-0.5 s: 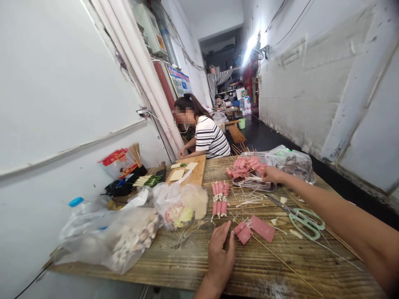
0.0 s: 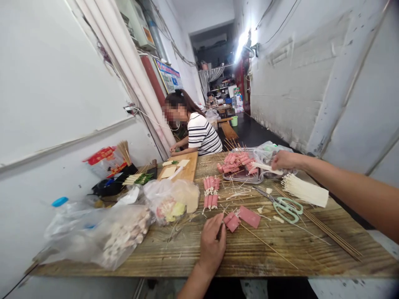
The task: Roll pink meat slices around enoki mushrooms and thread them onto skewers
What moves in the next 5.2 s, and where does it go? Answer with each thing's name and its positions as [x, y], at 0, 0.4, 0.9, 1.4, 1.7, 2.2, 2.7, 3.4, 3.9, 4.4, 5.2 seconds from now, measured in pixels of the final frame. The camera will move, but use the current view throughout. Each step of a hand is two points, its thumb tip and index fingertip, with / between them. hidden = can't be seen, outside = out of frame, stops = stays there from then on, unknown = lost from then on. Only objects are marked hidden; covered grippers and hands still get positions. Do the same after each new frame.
small enoki mushroom bunch: [266, 168] [255, 202] [259, 210] [251, 199] [219, 206] [206, 228] [184, 225] [197, 229] [206, 233] [214, 238] [210, 235]
pink meat slice: [249, 217] [249, 217] [249, 217] [249, 217] [249, 217] [244, 215] [211, 211] [199, 245] hidden hidden hidden
thin enoki mushroom strand: hidden hidden hidden [262, 191] [253, 184] [247, 199] stops
left hand: [223, 226]/[227, 215] [263, 210]/[265, 208] [266, 215]/[264, 213] [252, 209]/[252, 207] [212, 219]/[214, 213] [196, 239]/[203, 233] [176, 234]/[178, 228] [206, 248]/[210, 240] [213, 249]/[222, 237] [214, 239]/[220, 234] [210, 237]/[220, 236]
right hand: [269, 171]/[274, 169] [260, 205]/[267, 210] [266, 214]/[266, 222] [267, 193]/[270, 200] [258, 188]/[260, 192] [254, 217]/[253, 220] [218, 208]/[218, 208] [202, 239]/[208, 250] unknown

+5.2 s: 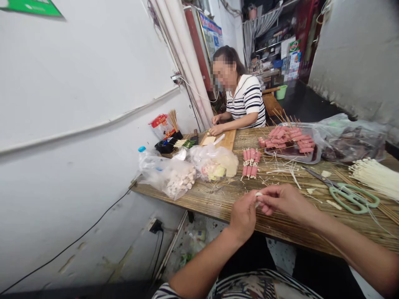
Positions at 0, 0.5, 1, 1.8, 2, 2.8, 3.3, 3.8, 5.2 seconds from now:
small enoki mushroom bunch: [259, 195] [248, 202] [246, 202] [247, 207] [248, 208] hidden hidden hidden hidden
pink meat slice: hidden [246, 209] [244, 202] [246, 199] [246, 200] [246, 199] [246, 199] [247, 200] [249, 199]
left hand: [255, 198]/[264, 201] [246, 203]/[254, 197] [243, 202]/[248, 203] [242, 211]/[248, 211] [242, 216]/[247, 213] [249, 207]/[251, 209] [249, 207]/[249, 208] [246, 206]/[247, 206] [251, 209]/[249, 209]

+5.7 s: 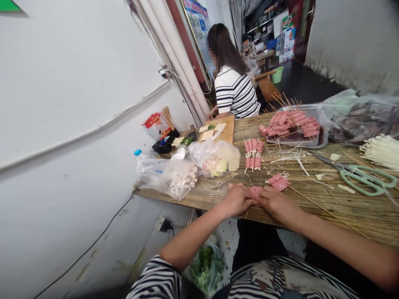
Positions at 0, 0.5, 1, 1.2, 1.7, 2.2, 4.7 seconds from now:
left hand: [258, 203]/[257, 204] [255, 204]/[257, 202] [258, 198]/[255, 204] [259, 199]/[257, 203] [258, 198]/[255, 201] [258, 196]/[257, 197] [259, 188]/[258, 189]
right hand: [257, 202]/[254, 204] [258, 200]/[262, 204] [262, 203]/[256, 200] [260, 200]/[258, 203] [255, 195]/[262, 201] [257, 194]/[261, 201] [256, 184]/[261, 188]

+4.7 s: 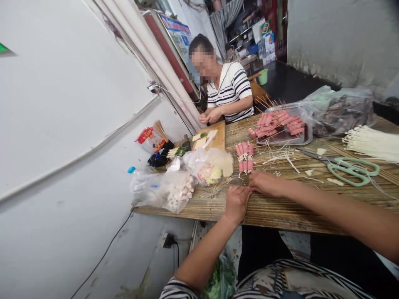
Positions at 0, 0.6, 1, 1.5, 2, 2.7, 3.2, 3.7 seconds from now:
bamboo skewer with meat rolls: hidden [273, 184] [272, 195] [271, 196] [267, 194] [259, 190] stops
left hand: [253, 192]/[253, 192] [254, 188]/[255, 185] [256, 185]/[255, 187] [256, 185]/[255, 188] [256, 184]/[254, 190] [251, 186]/[256, 186] [262, 190]/[257, 185] unknown
right hand: [250, 188]/[255, 191] [312, 201]/[305, 200] [316, 214]/[307, 211] [314, 215]/[304, 212] [307, 211]/[301, 213] [294, 204]/[287, 206] [289, 200]/[289, 207] [272, 193]/[270, 194]

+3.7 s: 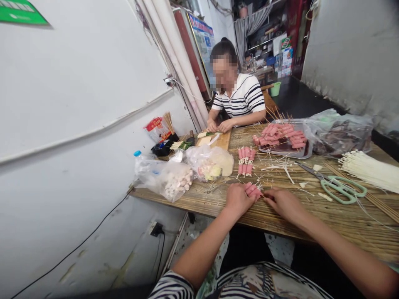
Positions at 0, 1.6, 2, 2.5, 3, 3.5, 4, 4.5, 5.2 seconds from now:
bare bamboo skewer: hidden hidden [289, 214] [289, 216] [290, 216] [289, 215] [289, 214] [287, 212] [282, 207]

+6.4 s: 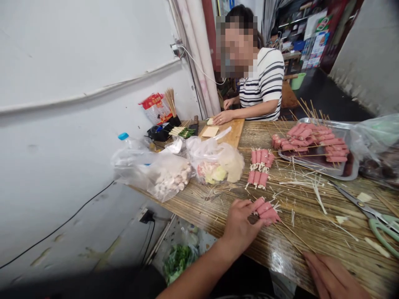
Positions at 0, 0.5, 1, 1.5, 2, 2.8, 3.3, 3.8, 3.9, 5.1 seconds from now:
pink meat slice: [258, 203] [258, 205] [260, 205] [260, 206] [266, 216] [263, 208] [266, 204] [269, 210] [268, 209] [273, 200]
bamboo skewer with meat rolls: [268, 213] [268, 216] [269, 215] [266, 215] [269, 224] [266, 211] [268, 207] [274, 218] [273, 216] [282, 208]
bare bamboo skewer: hidden [298, 239] [295, 236] [296, 247] [303, 267] hidden hidden [323, 278] [321, 276] [309, 230]
left hand: [269, 222]/[264, 200] [253, 211]/[258, 206] [272, 222]/[264, 202] [263, 217]/[259, 199] [266, 227]/[267, 207] [255, 205]/[259, 202] [259, 200]/[266, 201] [277, 235]/[287, 226] [274, 235]/[283, 226] [266, 204]/[259, 184]

